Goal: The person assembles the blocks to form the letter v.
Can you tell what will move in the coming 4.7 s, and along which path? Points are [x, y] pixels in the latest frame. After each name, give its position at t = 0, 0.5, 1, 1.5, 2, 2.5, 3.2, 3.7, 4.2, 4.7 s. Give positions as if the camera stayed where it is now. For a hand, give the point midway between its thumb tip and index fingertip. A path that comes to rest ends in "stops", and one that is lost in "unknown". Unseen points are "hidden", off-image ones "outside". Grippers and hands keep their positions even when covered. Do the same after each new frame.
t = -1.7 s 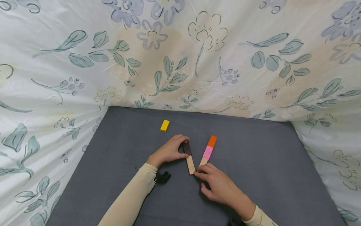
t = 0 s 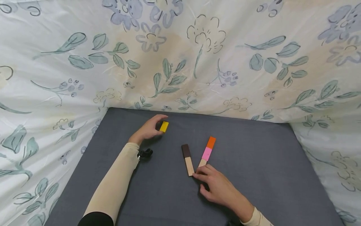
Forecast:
yellow block: [164, 127] [164, 127] [164, 126] [166, 127] [170, 128] [175, 130] [180, 133] [183, 135] [183, 138] hidden
left hand: [166, 125] [166, 126] [166, 126] [168, 127] [172, 128] [178, 131] [184, 134] [186, 136] [187, 138] unknown

